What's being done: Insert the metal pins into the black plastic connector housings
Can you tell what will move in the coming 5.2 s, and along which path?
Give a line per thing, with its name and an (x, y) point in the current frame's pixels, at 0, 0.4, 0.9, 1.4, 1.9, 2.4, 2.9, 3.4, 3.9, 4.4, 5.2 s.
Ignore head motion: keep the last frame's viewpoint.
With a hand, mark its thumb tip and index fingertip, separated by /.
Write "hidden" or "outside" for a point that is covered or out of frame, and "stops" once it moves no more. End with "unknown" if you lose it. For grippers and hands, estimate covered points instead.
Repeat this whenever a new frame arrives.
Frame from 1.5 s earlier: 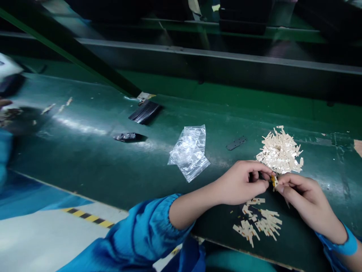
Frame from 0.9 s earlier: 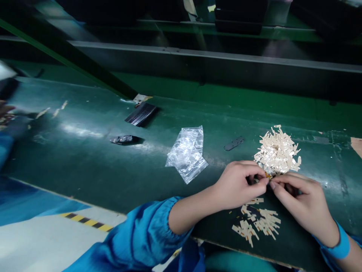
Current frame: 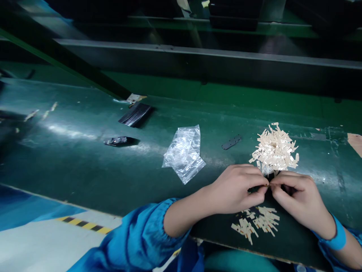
small flex strip with gold contacts: (269, 184) (269, 184) (260, 161) (274, 187) (271, 174) (270, 177) (271, 178) (273, 179) (271, 179) (273, 178) (273, 176)
left hand: (265, 188)/(269, 194) (265, 187)/(269, 193) (257, 162)/(258, 165) (271, 188)/(273, 172) (268, 178)/(272, 176) (267, 181)/(272, 181) (270, 182)/(271, 182) (269, 186)/(272, 186) (266, 184)/(271, 184) (274, 180)/(265, 186) (247, 147)/(244, 146)
right hand: (276, 187)/(272, 197) (275, 187)/(272, 198) (264, 180)/(280, 191) (272, 180)/(270, 198) (271, 178)/(275, 197) (273, 179)/(274, 181) (275, 180)/(277, 182) (273, 180)/(280, 191) (270, 183)/(275, 191) (271, 187)/(275, 188) (272, 181)/(274, 186)

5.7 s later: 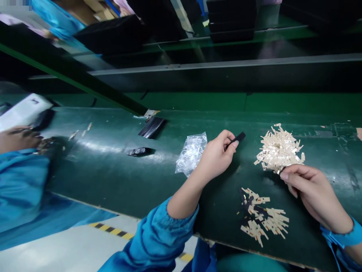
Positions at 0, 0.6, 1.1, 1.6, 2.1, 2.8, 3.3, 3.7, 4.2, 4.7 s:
flat black plastic housing: (237, 140) (270, 170) (272, 173) stops
left hand: (237, 144)/(236, 143) (270, 180)/(274, 156) (272, 183)/(278, 161) (274, 185)/(278, 163) stops
right hand: (279, 174)/(280, 179) (284, 169)/(286, 170) (281, 171)/(283, 175) (281, 173)/(283, 178) stops

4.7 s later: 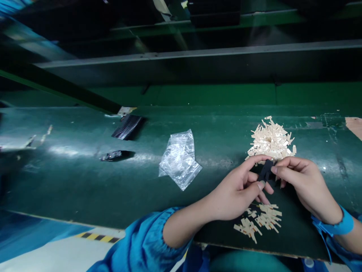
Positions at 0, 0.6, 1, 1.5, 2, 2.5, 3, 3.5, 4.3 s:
left hand: (265, 184)/(271, 160) (265, 184)/(270, 159) (267, 185)/(271, 160) (267, 185)/(271, 160) (267, 183)/(269, 159) (268, 183)/(272, 160) (268, 184)/(271, 158) (263, 187)/(278, 164) (258, 183)/(275, 165)
right hand: (271, 169)/(273, 175) (269, 169)/(273, 172) (266, 173)/(275, 183) (266, 174)/(275, 181) (266, 174)/(273, 178) (268, 172)/(274, 190) (269, 174)/(274, 187) (268, 183)/(271, 184) (282, 170)/(286, 175)

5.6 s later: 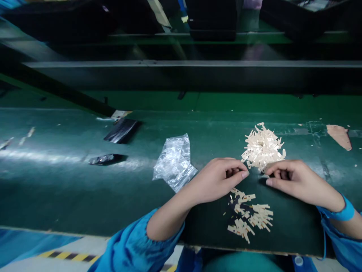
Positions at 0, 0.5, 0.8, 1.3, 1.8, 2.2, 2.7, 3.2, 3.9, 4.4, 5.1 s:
small flex strip with gold contacts: hidden (253, 197) (254, 194) (257, 182) (264, 173) (260, 174) (259, 178) (259, 178) (261, 178) (258, 174) (261, 180)
left hand: (248, 173)/(249, 177) (252, 202)/(248, 196) (253, 192)/(243, 200) (258, 190)/(256, 184) (251, 182)/(240, 185) (257, 176)/(258, 177) (258, 174)/(254, 177) (250, 180)/(257, 183) (258, 184)/(259, 185) (254, 178)/(257, 179) (255, 183)/(260, 187)
right hand: (266, 180)/(265, 178) (259, 198)/(261, 202) (254, 198)/(257, 203) (258, 186)/(258, 193) (264, 174)/(267, 183) (260, 176)/(262, 184) (260, 185)/(261, 191) (262, 182)/(260, 187) (267, 181)/(267, 190) (263, 179)/(260, 182) (265, 182)/(261, 189)

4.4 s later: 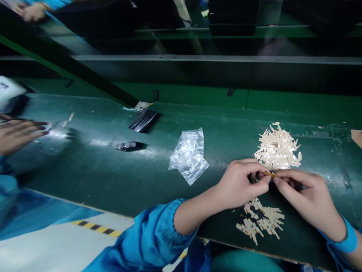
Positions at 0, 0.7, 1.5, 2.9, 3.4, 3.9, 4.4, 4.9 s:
small flex strip with gold contacts: (271, 175) (274, 182) (278, 181) (280, 178) (278, 180) (276, 181) (276, 180) (279, 176)
left hand: (267, 178)/(271, 180) (269, 184)/(274, 188) (271, 177)/(275, 169) (279, 187)/(275, 183) (279, 188)/(273, 184) (283, 182)/(268, 188) (286, 180)/(268, 189) (276, 122)/(268, 129)
right hand: (277, 181)/(273, 183) (278, 183)/(274, 190) (279, 180)/(282, 192) (281, 177)/(282, 185) (278, 181)/(282, 188) (274, 185)/(278, 190) (274, 185)/(277, 189) (280, 178)/(279, 185)

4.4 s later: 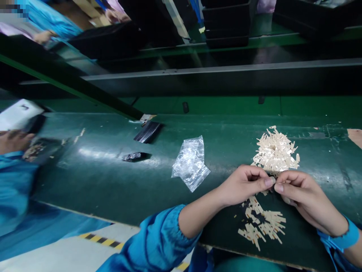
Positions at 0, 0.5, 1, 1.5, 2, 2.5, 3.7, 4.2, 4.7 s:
small flex strip with gold contacts: (273, 182) (276, 179) (282, 172) (276, 172) (274, 176) (285, 169) hidden hidden (283, 175)
flat black plastic housing: (261, 100) (261, 100) (273, 97) (260, 172) (265, 177) (263, 169) hidden hidden hidden
small stack of black housings: (135, 157) (135, 157) (135, 157) (135, 157) (135, 157) (135, 157) (135, 157) (131, 165) (232, 167)
left hand: (281, 181)/(267, 192) (271, 125)/(265, 132) (271, 104)/(269, 100) (260, 178)/(262, 162) (266, 192)/(270, 166) (262, 171)/(265, 173) (130, 144)/(128, 140) (140, 162)/(138, 156) (237, 171)/(237, 159)
right hand: (271, 188)/(275, 191) (276, 180)/(277, 187) (282, 173)/(282, 179) (275, 173)/(275, 177) (274, 175)/(276, 181) (284, 168)/(286, 174) unknown

